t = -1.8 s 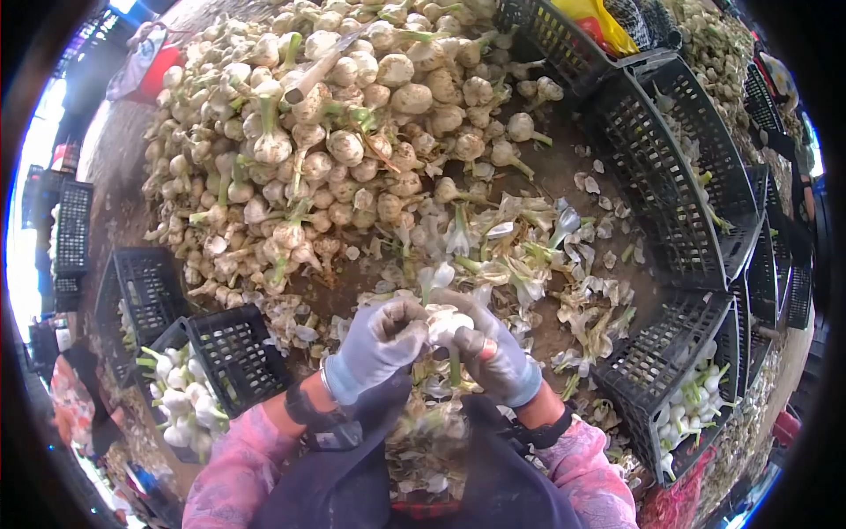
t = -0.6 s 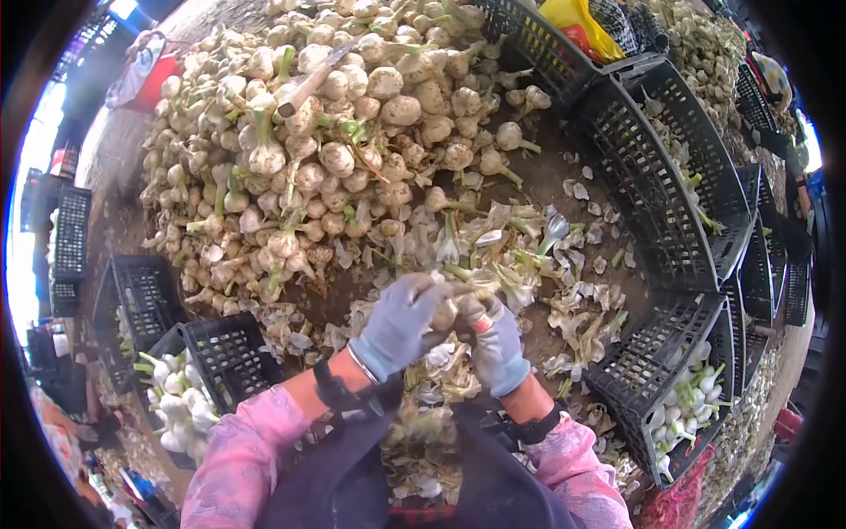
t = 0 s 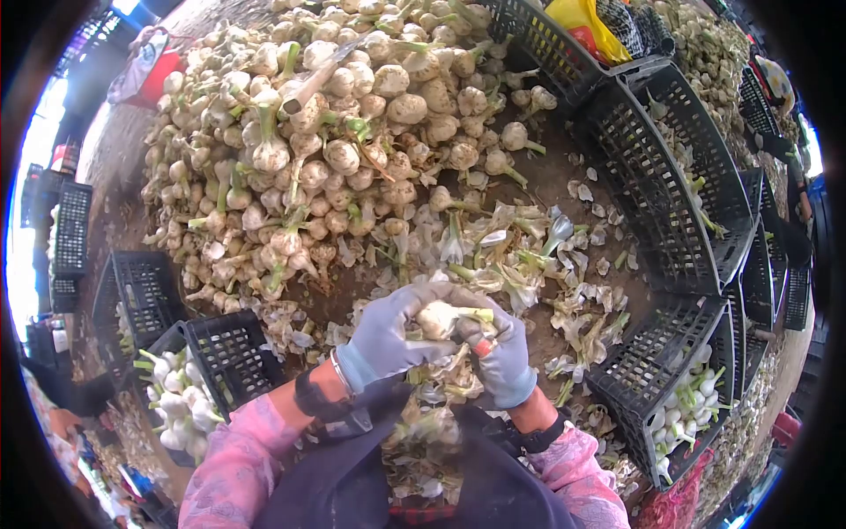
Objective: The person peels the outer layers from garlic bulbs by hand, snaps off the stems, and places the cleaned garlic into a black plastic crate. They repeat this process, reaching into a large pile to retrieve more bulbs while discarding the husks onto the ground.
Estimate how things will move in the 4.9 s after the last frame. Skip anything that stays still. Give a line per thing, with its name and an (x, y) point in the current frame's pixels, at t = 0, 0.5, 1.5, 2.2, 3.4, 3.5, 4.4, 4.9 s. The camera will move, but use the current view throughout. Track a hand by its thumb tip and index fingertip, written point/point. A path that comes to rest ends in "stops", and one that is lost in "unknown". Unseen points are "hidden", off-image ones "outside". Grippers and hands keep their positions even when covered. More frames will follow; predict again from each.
garlic bulb with short stem: (438, 319) (445, 333) (420, 324) (439, 340) hidden hidden hidden hidden
garlic bulb with green stem: hidden hidden hidden hidden (398, 194) (398, 205) (438, 310) (448, 374)
left hand: (448, 348)/(443, 285) (454, 351)/(453, 293) (428, 341)/(415, 302) (423, 322)/(426, 281) (393, 205)/(397, 184) (399, 225)/(399, 199) (450, 338)/(441, 272) (438, 396)/(463, 359)
right hand: (459, 325)/(454, 296) (469, 325)/(469, 293) (450, 329)/(454, 315) (463, 352)/(455, 332) (581, 312)/(549, 311) (519, 314)/(482, 317) (462, 323)/(458, 305) (464, 325)/(455, 292)

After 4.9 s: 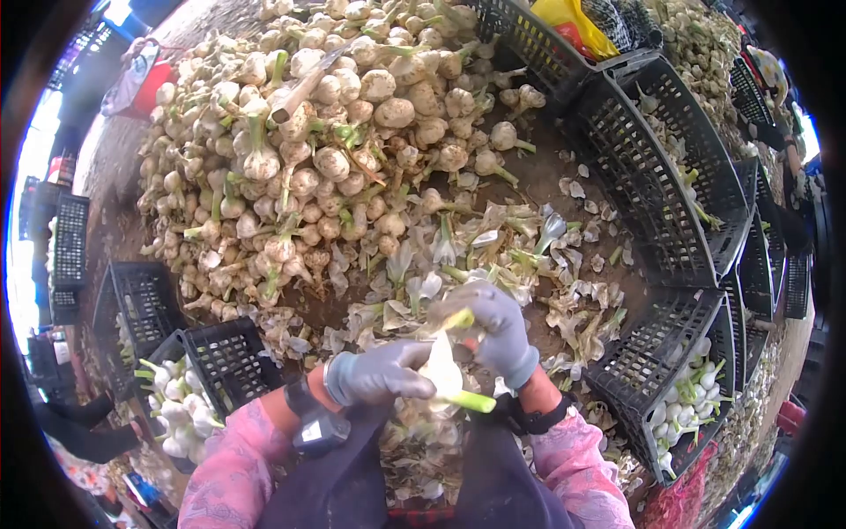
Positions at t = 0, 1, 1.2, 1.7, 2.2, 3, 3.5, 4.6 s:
garlic bulb with green stem: (440, 376) (449, 321) (455, 319) (450, 308) (474, 307) hidden hidden hidden
small garlic bulb with green stem: (387, 245) (387, 245) (387, 245) (387, 245) (387, 245) (387, 245) (387, 251) (408, 312)
bunch of loose garlic husks: (451, 308) (451, 308) (451, 308) (451, 308) (451, 308) (427, 344) (413, 402) (418, 408)
left hand: (430, 397)/(456, 360) (418, 348)/(434, 330) (415, 351)/(429, 334) (429, 344)/(425, 318) (349, 297)/(345, 253) (275, 323)/(270, 301) (401, 261)/(378, 236) (424, 331)/(415, 284)
right hand: (454, 327)/(444, 293) (461, 358)/(448, 328) (466, 349)/(465, 320) (471, 329)/(475, 308) (523, 303)/(490, 303) (424, 409)/(413, 385) (399, 356)/(391, 362) (431, 321)/(423, 301)

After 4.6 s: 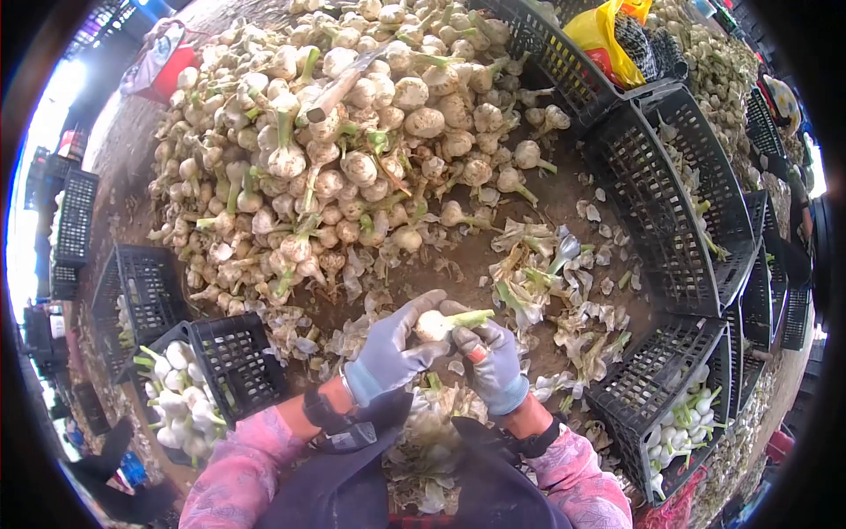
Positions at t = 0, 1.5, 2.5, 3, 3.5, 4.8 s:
small garlic bulb with green stem: (432, 325) (542, 320) hidden hidden hidden hidden
large garlic bulb with green stem: hidden hidden (450, 331) (430, 338) (429, 349) (469, 339)
left hand: (446, 345)/(438, 297) (402, 321)/(390, 296) (452, 354)/(463, 298) (441, 360)/(446, 304) (434, 366)/(443, 323) (437, 368)/(433, 341)
right hand: (453, 335)/(445, 315) (567, 317)/(554, 311) (474, 319)/(463, 300) (460, 351)/(457, 327) (478, 356)/(480, 318) (497, 332)/(468, 319)

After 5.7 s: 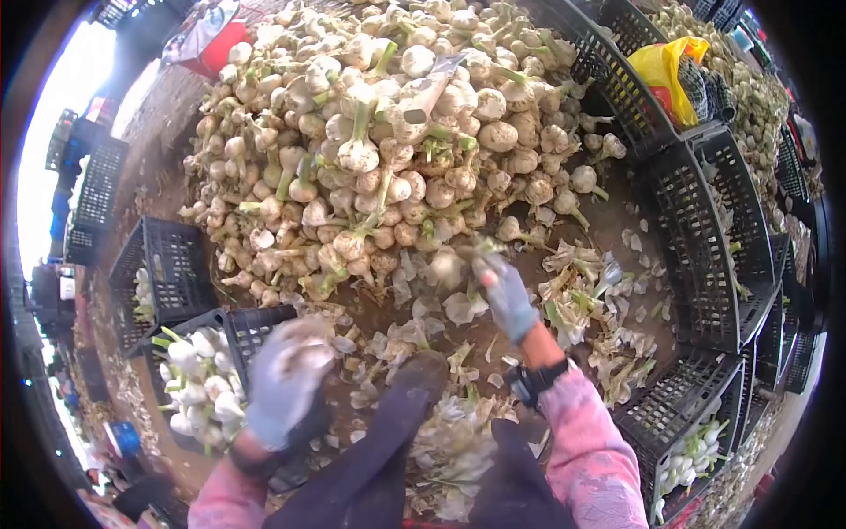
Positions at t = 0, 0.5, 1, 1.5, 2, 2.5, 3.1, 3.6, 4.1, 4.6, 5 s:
garlic bulb with long green stem: (447, 268) (445, 344) (448, 345) (451, 398) (456, 376) (500, 358) (539, 341) (525, 333) (508, 363) (516, 356) (510, 345)
left hand: (322, 351)/(323, 343) (462, 359)/(453, 307) (474, 368)/(464, 307) (453, 396)/(478, 395) (457, 369)/(473, 343) (460, 380)/(469, 365) (421, 327)/(400, 284) (474, 343)/(468, 329) (507, 380)/(508, 341) (464, 358)/(471, 349) (491, 365)/(487, 360)
right hand: (474, 265)/(463, 252) (471, 335)/(456, 319) (475, 343)/(466, 328) (473, 374)/(469, 350) (502, 392)/(501, 339) (536, 360)/(529, 343) (577, 333)/(547, 333) (570, 334)/(552, 342) (546, 344)/(529, 336) (566, 335)/(542, 338) (550, 341)/(533, 340)

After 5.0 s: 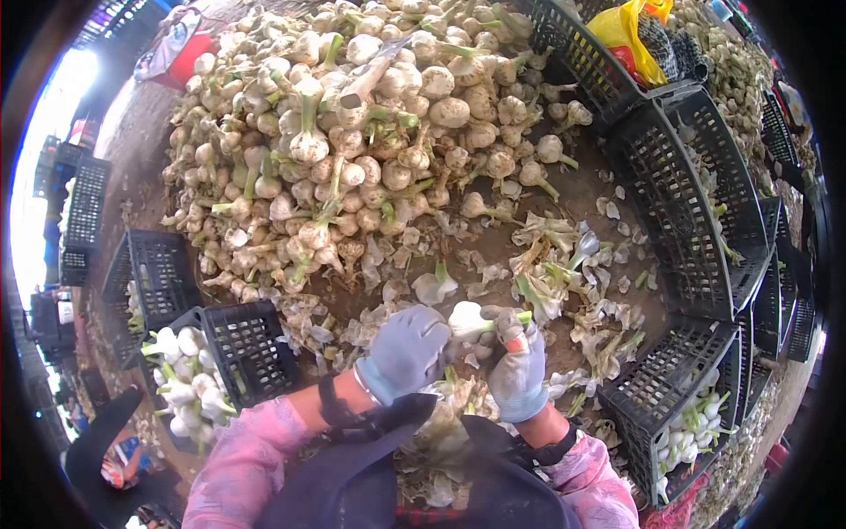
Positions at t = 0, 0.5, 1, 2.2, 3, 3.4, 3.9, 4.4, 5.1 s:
garlic bulb with long green stem: (465, 320) (511, 325) hidden hidden hidden hidden hidden hidden hidden
large garlic bulb with thick stem: (315, 235) (315, 235) (372, 271) (431, 396) (435, 343) (458, 355) (462, 321) (466, 314) (152, 369)
left hand: (448, 342)/(441, 337) (372, 280)/(365, 245) (387, 283)/(360, 248) (425, 420)/(467, 391) (441, 333)/(454, 306) (441, 395)/(452, 396) (423, 360)/(405, 324) (376, 294)/(374, 293) (151, 358)/(142, 350)
right hand: (506, 313)/(490, 314) (561, 315)/(539, 315) (527, 344)/(497, 313) (449, 398)/(439, 356) (471, 337)/(459, 335) (497, 320)/(475, 320) (507, 302)/(489, 312) (507, 304)/(489, 317) (482, 242)/(480, 222)

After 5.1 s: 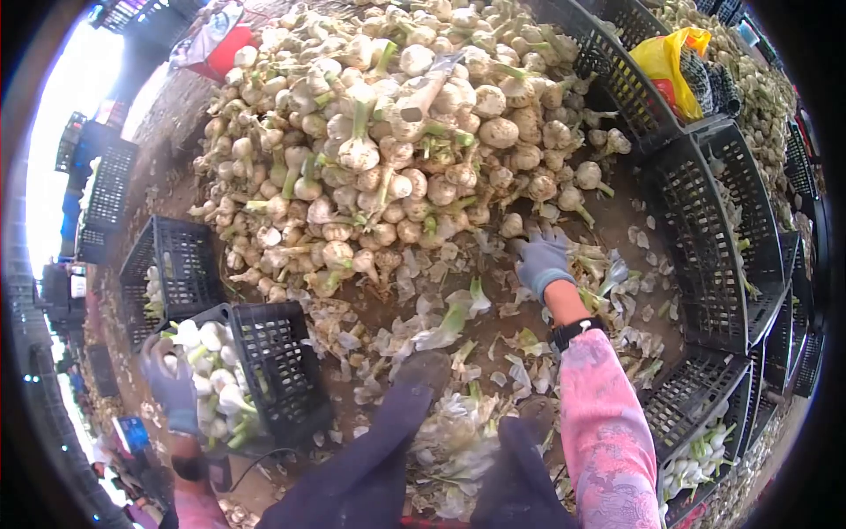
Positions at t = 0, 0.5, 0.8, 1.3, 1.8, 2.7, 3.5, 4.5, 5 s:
small garlic bulb with thin stem: (510, 226) (440, 328) (455, 340) (451, 342) (454, 337) (466, 360) (448, 343) (456, 350) (445, 346)
left hand: (172, 351)/(163, 342) (452, 351)/(443, 303) (469, 366)/(465, 310) (464, 361)/(463, 319) (470, 362)/(466, 302) (477, 394)/(488, 337) (470, 369)/(456, 315) (468, 375)/(465, 325) (467, 375)/(450, 309)
right hand: (520, 264)/(519, 243) (473, 353)/(459, 338) (490, 341)/(481, 327) (478, 350)/(481, 334) (481, 350)/(476, 339) (524, 308)/(526, 291) (487, 348)/(481, 329) stops

